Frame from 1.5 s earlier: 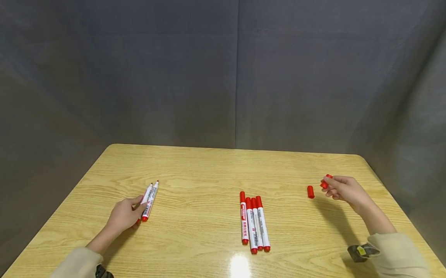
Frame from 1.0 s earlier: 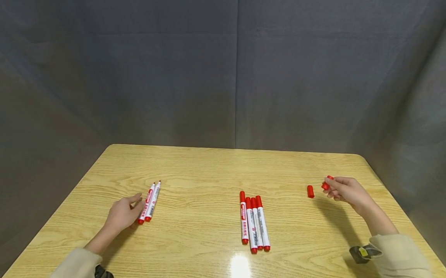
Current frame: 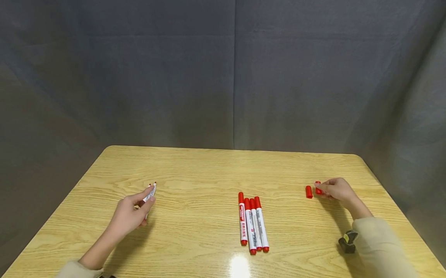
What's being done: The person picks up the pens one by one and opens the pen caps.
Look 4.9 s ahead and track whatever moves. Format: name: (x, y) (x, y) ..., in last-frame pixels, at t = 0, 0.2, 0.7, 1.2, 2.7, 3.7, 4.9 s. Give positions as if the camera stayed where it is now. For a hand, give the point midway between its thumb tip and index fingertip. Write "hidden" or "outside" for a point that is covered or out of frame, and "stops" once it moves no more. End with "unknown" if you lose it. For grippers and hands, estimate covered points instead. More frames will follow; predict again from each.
white marker with red lettering: (242, 222) (242, 222) (242, 222) (242, 222) (242, 222) (239, 216) (236, 209)
red marker cap: (241, 198) (241, 198) (241, 198) (241, 198) (241, 198) (242, 197) (242, 185)
left hand: (161, 189) (164, 189) (170, 190) (190, 192) (239, 212) (239, 212) (236, 206)

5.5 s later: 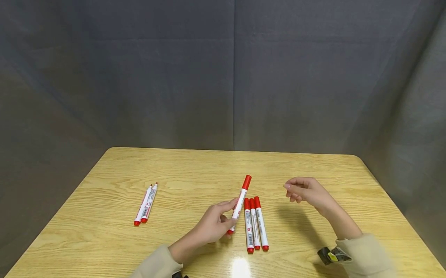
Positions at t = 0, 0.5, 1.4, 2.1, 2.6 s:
red marker cap: (247, 182) (252, 183) (256, 184) (258, 186) hidden
right hand: (282, 184) (256, 177) (254, 177) (256, 180) unknown

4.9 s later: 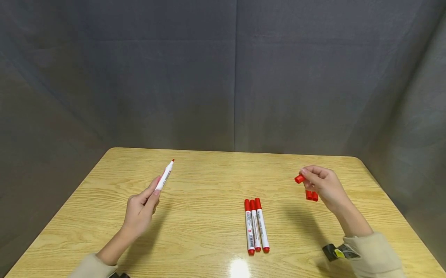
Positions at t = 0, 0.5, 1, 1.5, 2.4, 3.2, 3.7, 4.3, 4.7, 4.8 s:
white marker with red lettering: (163, 179) (148, 180) (132, 182) (124, 183) (126, 191) (134, 200) (135, 199) (135, 202) stops
red marker cap: (300, 178) (300, 180) (302, 181) (302, 182) (306, 181) (309, 181) (311, 183) stops
left hand: (165, 182) (151, 183) (140, 182) (134, 182) (134, 190) (140, 196) (140, 197) (141, 199) stops
right hand: (296, 172) (297, 173) (298, 174) (298, 174) (301, 175) (306, 175) (307, 176) stops

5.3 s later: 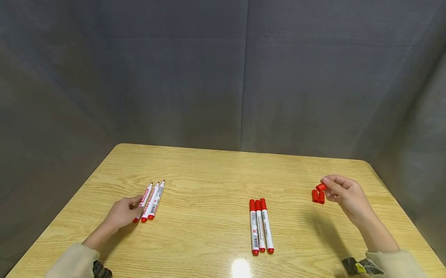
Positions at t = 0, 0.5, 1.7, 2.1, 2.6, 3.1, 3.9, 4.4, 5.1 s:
red marker cap: (321, 187) (324, 189) (335, 190) (333, 193) (331, 198) (328, 200) stops
left hand: (148, 198) (146, 196) (174, 185) (183, 188) (187, 189) (190, 191) (216, 197) (232, 205) (249, 215)
right hand: (317, 179) (320, 182) (326, 182) (325, 183) (323, 189) (322, 190) (331, 184) (329, 184) (327, 184)

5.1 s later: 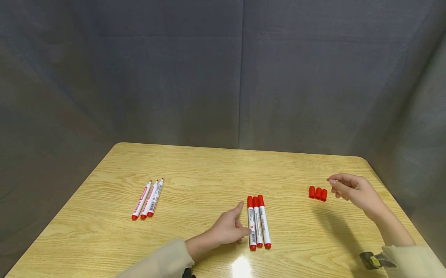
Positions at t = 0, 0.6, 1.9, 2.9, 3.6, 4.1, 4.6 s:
white marker with black print: (252, 225) (252, 225) (245, 214) (249, 203) stops
red marker cap: (249, 202) (250, 201) (249, 191) (255, 177) (259, 178) (261, 180) (277, 177)
left hand: (247, 211) (251, 215) (246, 206) (249, 198) (253, 195) (252, 195) unknown
right hand: (323, 180) (324, 180) (312, 181) (258, 172) stops

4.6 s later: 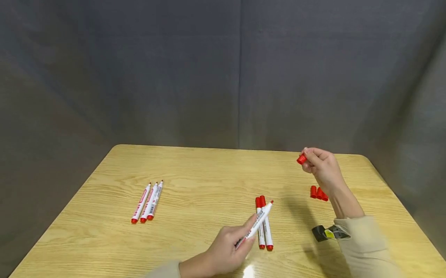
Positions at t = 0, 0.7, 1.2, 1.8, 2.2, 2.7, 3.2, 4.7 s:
white marker with black print: (249, 203) (245, 204) (230, 197) (214, 189) (205, 180) (192, 177) (177, 175) (136, 184)
red marker cap: (279, 178) (303, 173) (304, 177) (307, 179) (310, 181) (312, 182) (315, 182) (322, 185)

